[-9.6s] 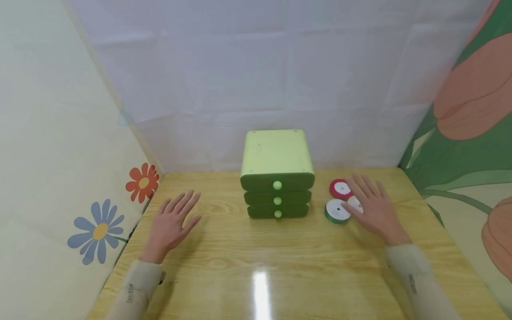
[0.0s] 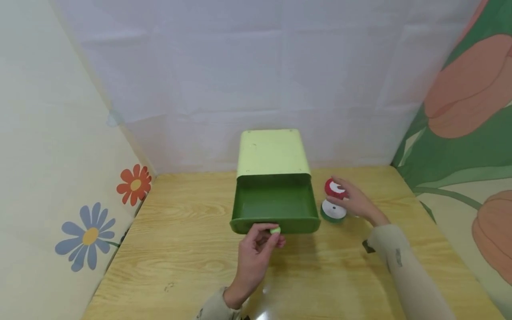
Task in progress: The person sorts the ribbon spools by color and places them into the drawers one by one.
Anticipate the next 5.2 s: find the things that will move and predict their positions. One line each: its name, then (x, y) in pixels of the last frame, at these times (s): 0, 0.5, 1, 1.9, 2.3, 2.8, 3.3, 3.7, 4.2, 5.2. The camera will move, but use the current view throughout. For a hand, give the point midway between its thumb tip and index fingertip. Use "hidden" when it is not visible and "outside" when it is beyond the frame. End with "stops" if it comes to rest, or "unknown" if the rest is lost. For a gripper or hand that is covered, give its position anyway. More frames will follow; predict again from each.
green ribbon spool: (333, 211) (333, 211) (331, 210) (329, 201) (327, 191) (327, 183) (326, 180) (325, 178) (318, 177) (300, 184)
right hand: (321, 187) (318, 206) (320, 211) (316, 200) (318, 191) (319, 181) (318, 179) (317, 176) (311, 178) (293, 182)

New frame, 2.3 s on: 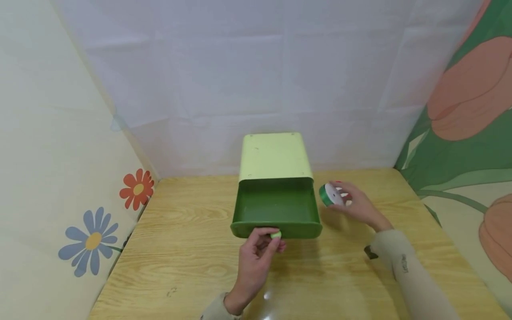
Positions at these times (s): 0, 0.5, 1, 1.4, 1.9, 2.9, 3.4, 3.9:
green ribbon spool: (330, 195) (330, 186) (329, 183) (328, 181) (321, 181) (303, 188) (295, 190) (289, 195)
right hand: (321, 194) (322, 185) (320, 182) (320, 180) (314, 181) (296, 186) (288, 189) (281, 194)

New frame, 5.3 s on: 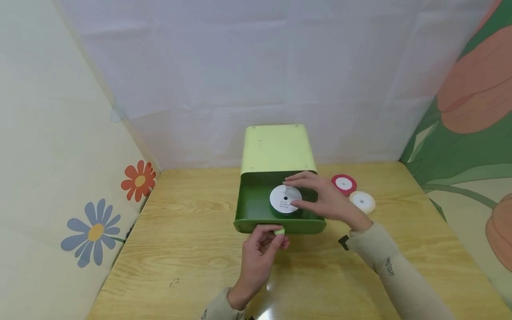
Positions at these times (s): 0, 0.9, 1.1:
right hand: (279, 195) (289, 154) (286, 149)

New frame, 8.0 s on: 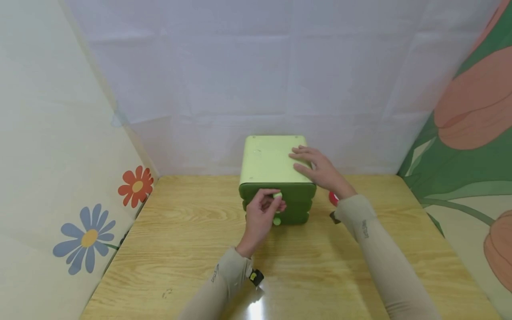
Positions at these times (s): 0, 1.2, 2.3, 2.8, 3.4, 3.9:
left hand: (273, 195) (273, 193) (272, 193) (272, 199) (268, 210) (269, 211)

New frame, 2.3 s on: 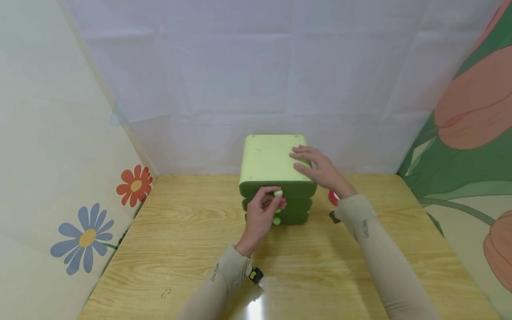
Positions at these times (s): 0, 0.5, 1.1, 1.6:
left hand: (273, 193) (273, 198) (269, 209) (269, 211)

